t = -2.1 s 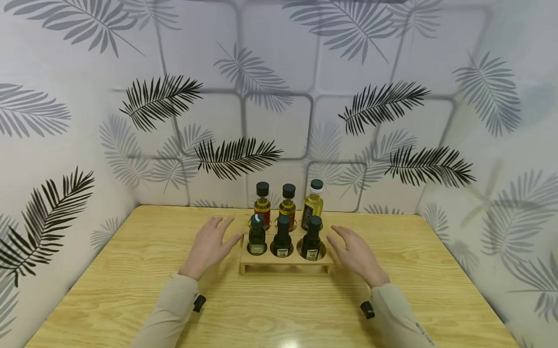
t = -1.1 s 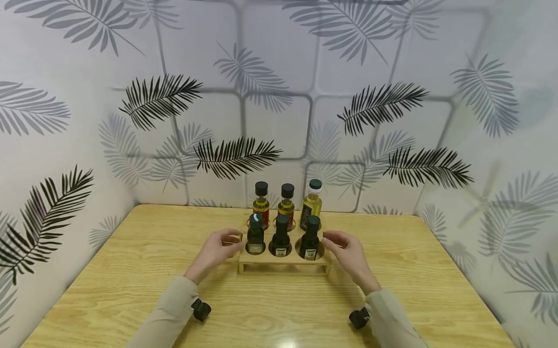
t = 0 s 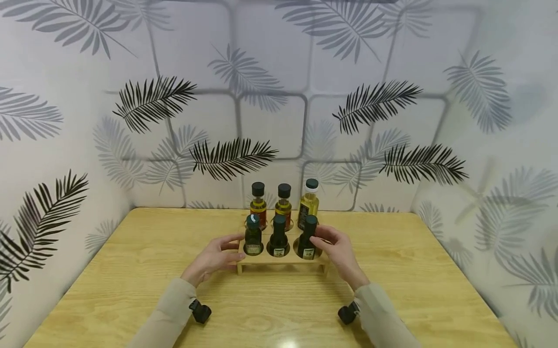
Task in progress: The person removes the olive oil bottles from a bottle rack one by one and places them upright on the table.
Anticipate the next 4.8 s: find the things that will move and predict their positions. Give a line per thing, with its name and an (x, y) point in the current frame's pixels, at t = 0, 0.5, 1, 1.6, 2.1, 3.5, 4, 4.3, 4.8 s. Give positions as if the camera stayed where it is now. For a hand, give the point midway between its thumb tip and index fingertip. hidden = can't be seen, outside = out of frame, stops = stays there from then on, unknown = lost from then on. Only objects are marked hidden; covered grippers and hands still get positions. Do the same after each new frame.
small dark olive oil bottle with white label: (308, 240) (307, 239) (307, 239) (308, 239) (309, 237) (320, 224) (328, 220) (334, 216) (341, 214)
right hand: (311, 227) (306, 227) (305, 229) (305, 228) (306, 226) (318, 213) (326, 208) (331, 205) (340, 204)

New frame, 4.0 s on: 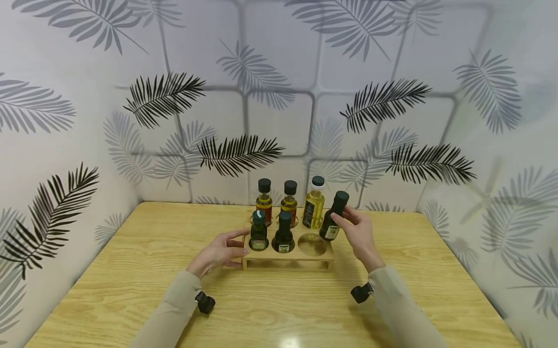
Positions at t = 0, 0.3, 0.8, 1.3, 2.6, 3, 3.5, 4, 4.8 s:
small dark olive oil bottle with white label: (334, 217) (339, 214) (347, 213) stops
right hand: (332, 206) (337, 203) (346, 202) (343, 204) (342, 203) (342, 203) (348, 206) (342, 212) (319, 221)

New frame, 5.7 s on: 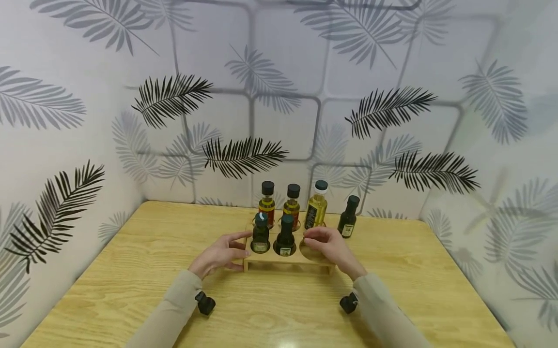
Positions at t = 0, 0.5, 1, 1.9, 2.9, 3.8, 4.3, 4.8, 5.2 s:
small dark olive oil bottle with white label: (285, 237) (285, 237) (285, 237) (286, 236) (288, 233) (302, 225) (318, 225) (333, 222) (343, 223)
right hand: (303, 232) (295, 232) (291, 229) (286, 227) (288, 223) (300, 215) (314, 215) (329, 212) (339, 212)

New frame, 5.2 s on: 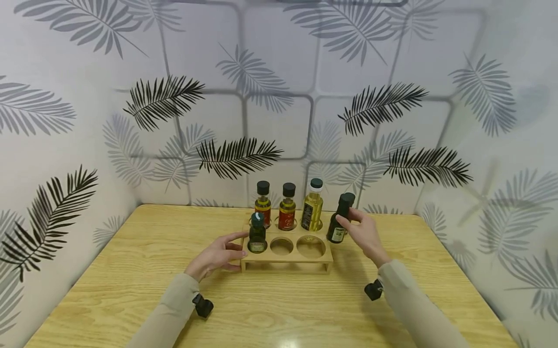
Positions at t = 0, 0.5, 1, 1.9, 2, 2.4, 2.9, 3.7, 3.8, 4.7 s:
small dark olive oil bottle with white label: (339, 220) (350, 223) (356, 224) (365, 218) (365, 218) (369, 217) stops
right hand: (334, 210) (344, 213) (348, 213) (358, 207) (359, 206) (362, 207) (363, 207) (364, 207) (364, 207) (354, 217)

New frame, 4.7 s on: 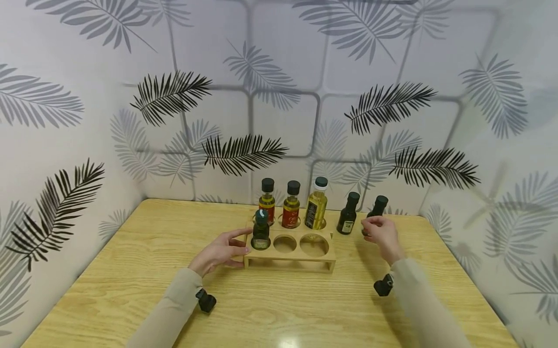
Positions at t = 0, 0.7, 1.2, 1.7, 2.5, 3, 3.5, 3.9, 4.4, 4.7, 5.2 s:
dark green olive oil bottle with green label: (261, 231) (261, 231) (261, 231) (261, 231) (261, 231) (261, 231) (261, 231) (265, 226) (274, 217) (280, 219) (295, 221)
right hand: (358, 217) (326, 221) (304, 226) (289, 226) (272, 227) (263, 224) (262, 222) (266, 216) (275, 207) (281, 209) (295, 211)

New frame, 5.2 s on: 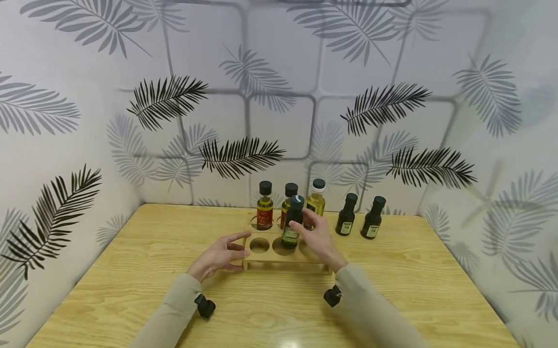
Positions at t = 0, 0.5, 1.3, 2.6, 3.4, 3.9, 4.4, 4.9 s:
dark green olive oil bottle with green label: (293, 223) (308, 222) (331, 223) (369, 226) (382, 226) (394, 227) stops
right hand: (293, 213) (308, 211) (330, 210) (365, 215) (378, 215) (386, 215) (393, 213) (390, 209)

